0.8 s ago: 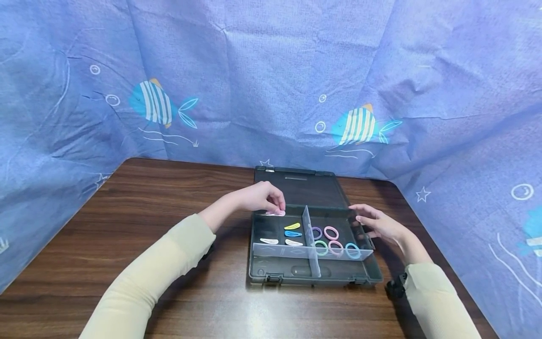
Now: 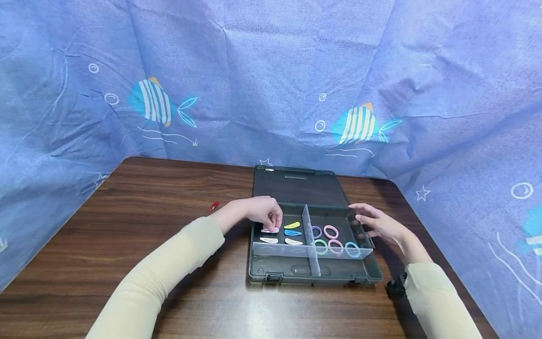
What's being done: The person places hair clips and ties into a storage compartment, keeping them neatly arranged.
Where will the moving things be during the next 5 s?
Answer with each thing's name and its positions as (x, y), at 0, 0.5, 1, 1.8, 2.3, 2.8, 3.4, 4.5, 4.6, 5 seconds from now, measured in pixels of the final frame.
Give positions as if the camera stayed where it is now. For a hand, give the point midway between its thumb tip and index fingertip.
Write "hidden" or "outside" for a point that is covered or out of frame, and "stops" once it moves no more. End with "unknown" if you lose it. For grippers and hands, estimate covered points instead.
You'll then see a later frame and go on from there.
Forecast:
left hand: (275, 231) (274, 232) (275, 232) (265, 222) (245, 213) (226, 209) (217, 209) (214, 206) (215, 206) (222, 203)

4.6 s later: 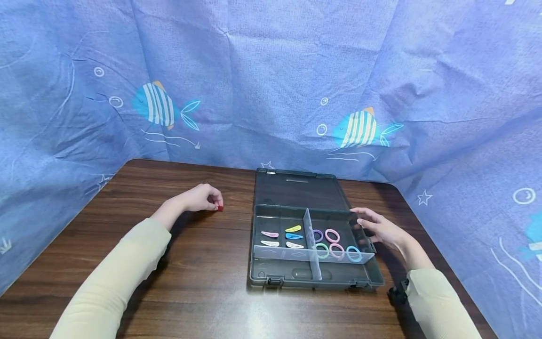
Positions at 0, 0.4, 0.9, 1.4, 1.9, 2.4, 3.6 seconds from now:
red hair clip: (219, 207) (226, 205) (236, 201) (249, 202) (263, 206) (275, 215) (272, 226)
left hand: (217, 209) (224, 206) (234, 201) (248, 202) (263, 206) (275, 216) (274, 227)

